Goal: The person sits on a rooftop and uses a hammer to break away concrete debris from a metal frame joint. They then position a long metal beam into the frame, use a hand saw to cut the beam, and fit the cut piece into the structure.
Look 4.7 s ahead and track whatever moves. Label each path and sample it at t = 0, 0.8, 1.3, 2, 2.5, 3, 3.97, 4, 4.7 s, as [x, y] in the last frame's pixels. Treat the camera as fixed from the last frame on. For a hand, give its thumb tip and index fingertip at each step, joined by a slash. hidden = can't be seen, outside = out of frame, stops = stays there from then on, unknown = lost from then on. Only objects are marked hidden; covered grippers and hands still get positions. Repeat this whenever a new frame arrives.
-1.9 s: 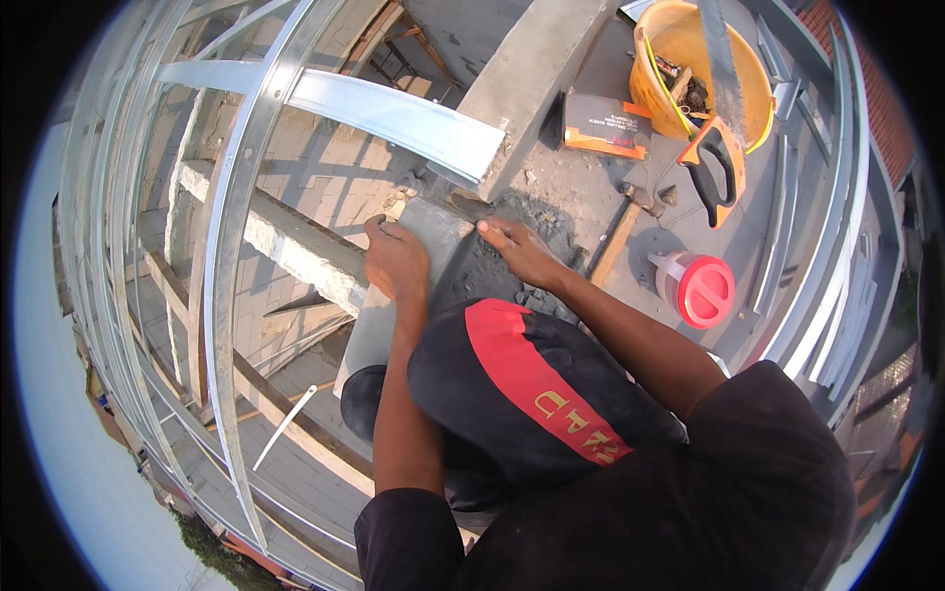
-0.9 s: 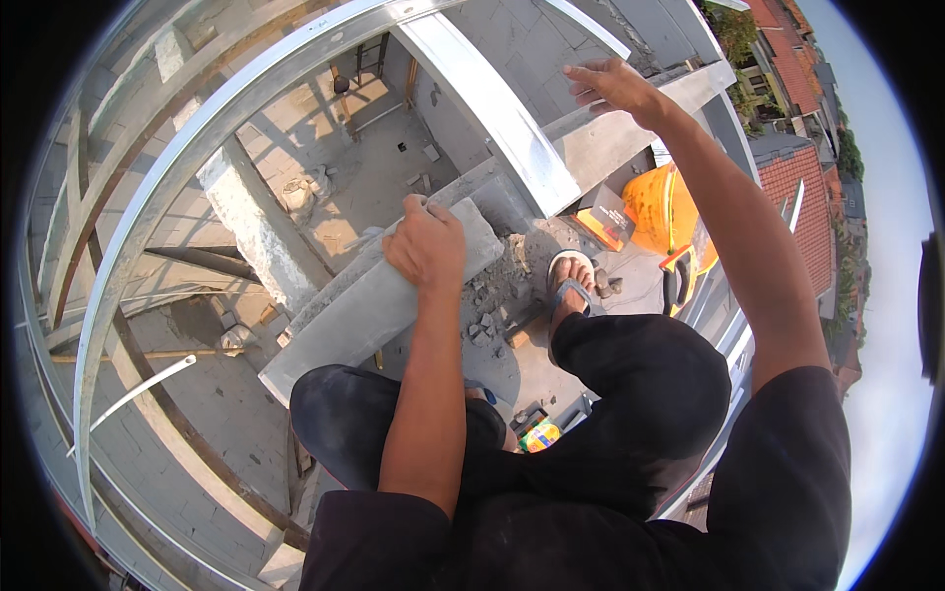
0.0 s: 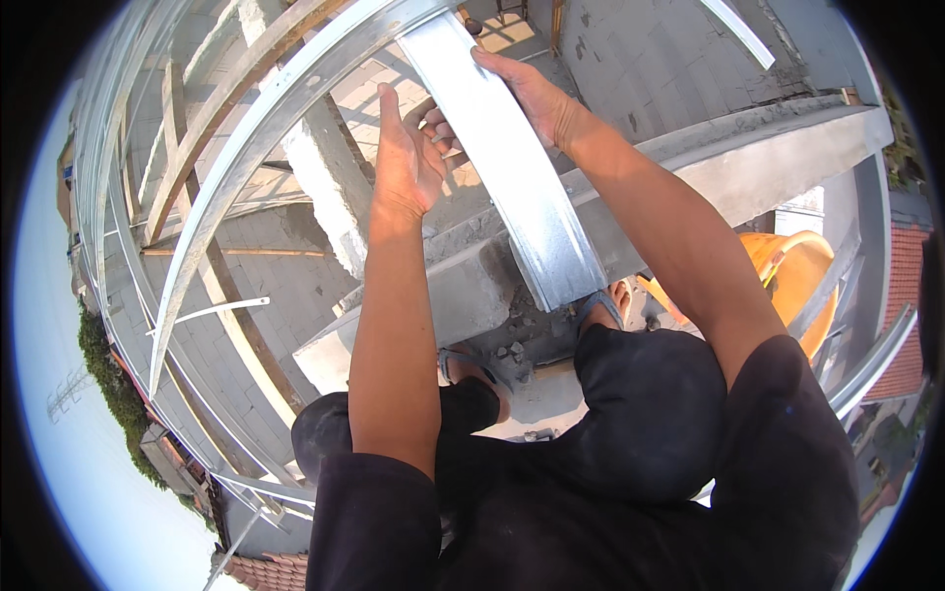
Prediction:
long silver metal channel beam: [475, 111] [492, 128] [472, 94] [434, 55] [471, 115] [485, 149] [448, 132] [448, 127] [453, 148]
left hand: [388, 89]/[444, 107] [446, 69]/[466, 97] [440, 72]/[480, 78] [443, 73]/[482, 75] [441, 65]/[473, 65] [436, 70]/[475, 77] [424, 47]/[445, 74] [433, 49]/[447, 78] [433, 67]/[454, 77]
right hand: [470, 55]/[437, 86] [468, 80]/[452, 108] [468, 85]/[455, 107] [470, 85]/[461, 102] [462, 80]/[454, 97] [460, 82]/[454, 97] [454, 88]/[438, 107] [458, 85]/[439, 105] [443, 104]/[445, 117]

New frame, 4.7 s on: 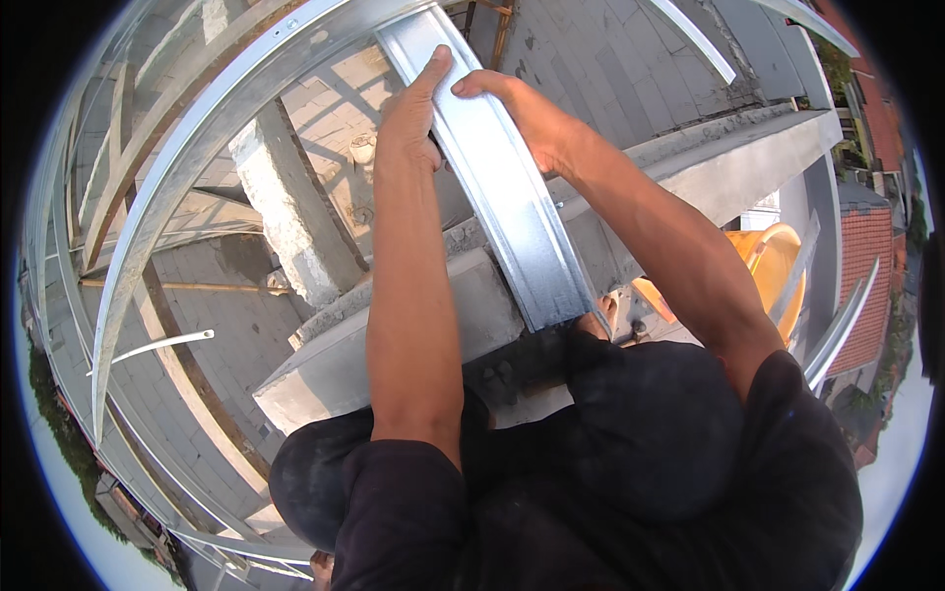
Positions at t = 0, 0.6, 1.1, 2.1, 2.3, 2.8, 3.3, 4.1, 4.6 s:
long silver metal channel beam: [472, 133] [418, 42] [423, 40] [420, 40] [417, 40] [455, 121] [451, 121] [423, 144] [451, 142]
left hand: [445, 49]/[449, 70] [437, 69]/[456, 79] [437, 65]/[479, 59] [445, 65]/[474, 61] [440, 69]/[466, 62] [437, 49]/[447, 58] [439, 40]/[444, 49] [431, 55]/[419, 68] [448, 86]/[440, 97]
right hand: [461, 85]/[445, 108] [456, 104]/[447, 122] [461, 99]/[443, 116] [476, 66]/[481, 119] [475, 64]/[478, 118] [468, 60]/[457, 115] [463, 59]/[450, 114] [446, 76]/[423, 123] [418, 147]/[472, 141]

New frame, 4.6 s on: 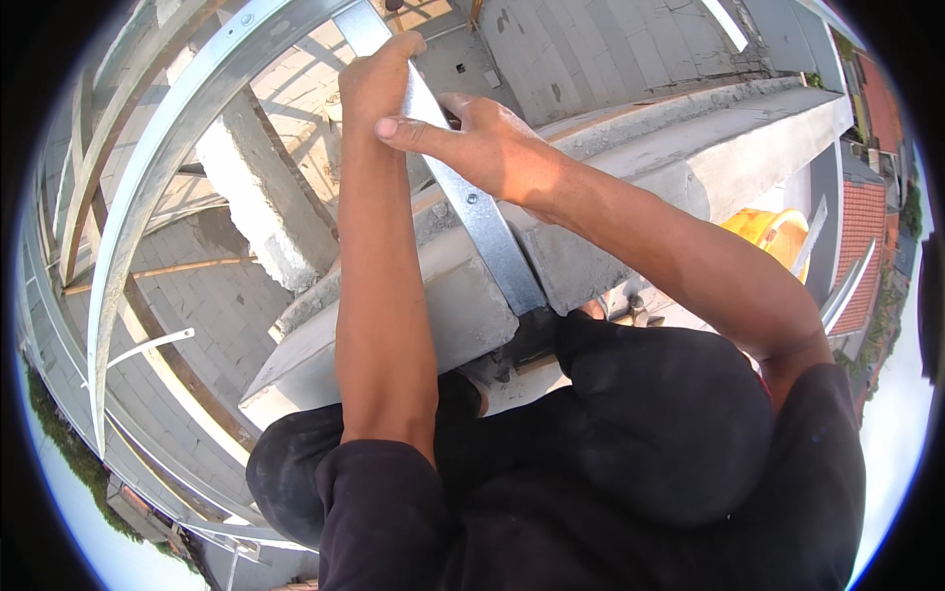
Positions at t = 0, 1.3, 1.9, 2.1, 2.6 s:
long silver metal channel beam: [425, 111] [437, 93] [418, 84] stops
left hand: [420, 44]/[411, 56] [453, 37]/[425, 60] [318, 129]/[332, 151] [326, 114]/[334, 132] [315, 127]/[322, 128]
right hand: [382, 129]/[451, 107] [436, 156]/[488, 144] [385, 175]/[367, 149] [380, 182]/[362, 153] [375, 176]/[351, 158]

